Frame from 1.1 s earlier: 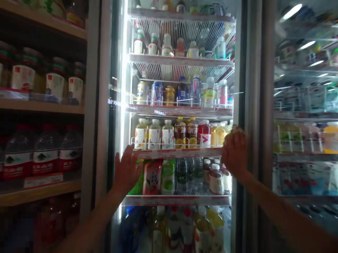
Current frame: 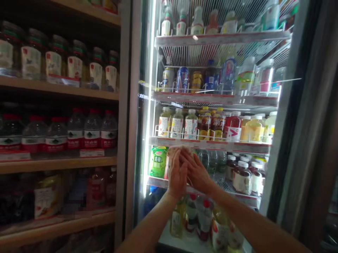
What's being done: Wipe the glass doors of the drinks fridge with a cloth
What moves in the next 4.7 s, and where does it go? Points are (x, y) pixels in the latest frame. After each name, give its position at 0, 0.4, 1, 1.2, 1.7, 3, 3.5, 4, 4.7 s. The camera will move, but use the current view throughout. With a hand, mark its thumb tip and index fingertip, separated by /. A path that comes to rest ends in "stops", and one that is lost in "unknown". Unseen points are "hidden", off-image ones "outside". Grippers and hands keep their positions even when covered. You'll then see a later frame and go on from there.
small beige cloth: (180, 156) (183, 135) (190, 187) (161, 148) (194, 185) (265, 210) (237, 167) (204, 181) (176, 160)
left hand: (185, 168)/(182, 153) (197, 150)/(196, 141) (183, 188)/(187, 188) (173, 169)/(175, 165) (188, 185)/(192, 182) (256, 215)/(268, 214) (228, 198)/(241, 196) (194, 181)/(205, 179) (172, 171)/(180, 168)
right hand: (185, 175)/(177, 164) (239, 151)/(241, 136) unknown

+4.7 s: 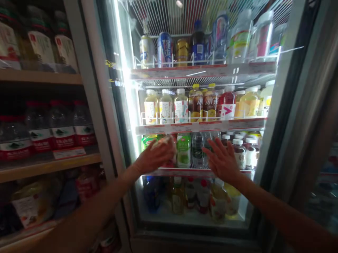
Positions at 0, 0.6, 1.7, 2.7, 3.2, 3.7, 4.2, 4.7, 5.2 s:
small beige cloth: (167, 148) (168, 145) (172, 98) (200, 65) (223, 90) (260, 73) (265, 47) (228, 57) (210, 52)
left hand: (164, 159)/(172, 155) (161, 149)/(168, 141) (171, 110)/(171, 98) (218, 95)/(221, 79) (178, 102)/(175, 79) (169, 101)/(163, 81) (168, 102)/(164, 80) (165, 102)/(163, 80) (159, 94)/(155, 73)
right hand: (209, 158)/(201, 147) (209, 158)/(203, 147) (224, 139)/(228, 124) (253, 118)/(269, 95) (219, 102)/(223, 81) (233, 92)/(240, 69) (236, 64)/(252, 35) (228, 64)/(234, 37) (206, 62)/(208, 38)

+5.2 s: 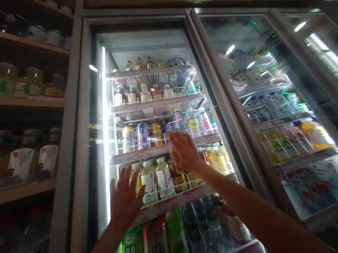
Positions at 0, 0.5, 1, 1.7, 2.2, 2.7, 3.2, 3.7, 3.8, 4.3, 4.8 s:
small beige cloth: (176, 143) (154, 131) (123, 133) (129, 127) (198, 107) (142, 132) (218, 119) (157, 145) (184, 134) (170, 157) (223, 155)
left hand: (141, 183)/(136, 167) (101, 179)/(98, 166) (83, 164)/(79, 151) (97, 148)/(87, 139) (126, 135)/(118, 127) (128, 144)/(121, 133) (137, 141)/(125, 132) (128, 162)/(120, 150) (133, 161)/(124, 149) (145, 172)/(139, 157) (137, 186)/(123, 172)
right hand: (175, 149)/(173, 135) (139, 148)/(141, 133) (119, 146)/(114, 136) (124, 135)/(121, 122) (191, 112)/(193, 102) (140, 140)/(136, 126) (209, 121)/(212, 111) (154, 154)/(150, 140) (178, 143)/(177, 130) (163, 167)/(163, 151) (213, 161)/(215, 147)

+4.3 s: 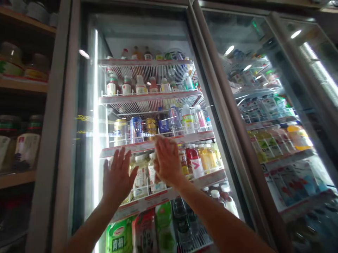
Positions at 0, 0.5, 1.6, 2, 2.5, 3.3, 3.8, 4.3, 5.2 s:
small beige cloth: (162, 152) (213, 151) (179, 200) (198, 208) (165, 242) (220, 230) outside (141, 201) (183, 175)
left hand: (135, 166)/(129, 150) (125, 180)/(111, 165) (142, 220)/(138, 204) (132, 249)/(128, 230) outside/(147, 247) outside outside outside (113, 213)/(101, 195)
right hand: (154, 161)/(155, 145) (203, 157)/(206, 143) (175, 213)/(173, 194) (192, 219)/(189, 201) outside/(157, 246) (209, 245)/(213, 225) outside (137, 221)/(129, 203) (177, 189)/(173, 173)

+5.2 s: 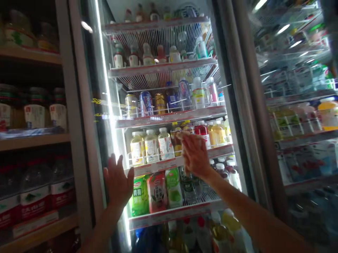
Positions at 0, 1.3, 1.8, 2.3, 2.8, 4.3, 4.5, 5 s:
small beige cloth: (190, 144) (167, 126) (218, 103) (143, 113) (217, 92) (193, 95) (222, 99) (162, 124)
left hand: (131, 168)/(120, 155) (134, 140)/(124, 130) (131, 132)/(121, 121) (127, 130)/(118, 119) (126, 124)/(118, 113) (144, 117)/(137, 105) (167, 118)/(161, 105) (149, 131)/(143, 117)
right hand: (184, 155)/(181, 142) (163, 137)/(159, 123) (208, 108)/(211, 96) (142, 123)/(136, 110) (209, 93)/(215, 82) (186, 104)/(185, 91) (214, 104)/(217, 93) (156, 135)/(154, 121)

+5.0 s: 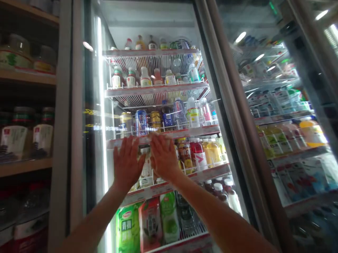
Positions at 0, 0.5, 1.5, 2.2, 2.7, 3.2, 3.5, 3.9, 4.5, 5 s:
small beige cloth: (158, 145) (184, 144) (206, 100) (190, 88) (151, 91) (180, 93) (142, 102) (135, 102) (112, 103) (184, 116)
left hand: (144, 154)/(138, 139) (138, 159)/(131, 145) (136, 125)/(131, 113) (124, 114)/(117, 104) (121, 115)/(115, 104) (113, 119)/(108, 108) (108, 115)/(107, 107) (137, 106)/(135, 96) (126, 111)/(124, 100) (192, 120)/(190, 109)
right hand: (151, 158)/(150, 143) (178, 152)/(176, 139) (199, 103)/(201, 93) (184, 94)/(182, 83) (144, 103)/(142, 89) (173, 97)/(174, 86) (137, 110)/(139, 95) (151, 119)/(148, 99) (198, 109)/(199, 99) (199, 112)/(201, 102)

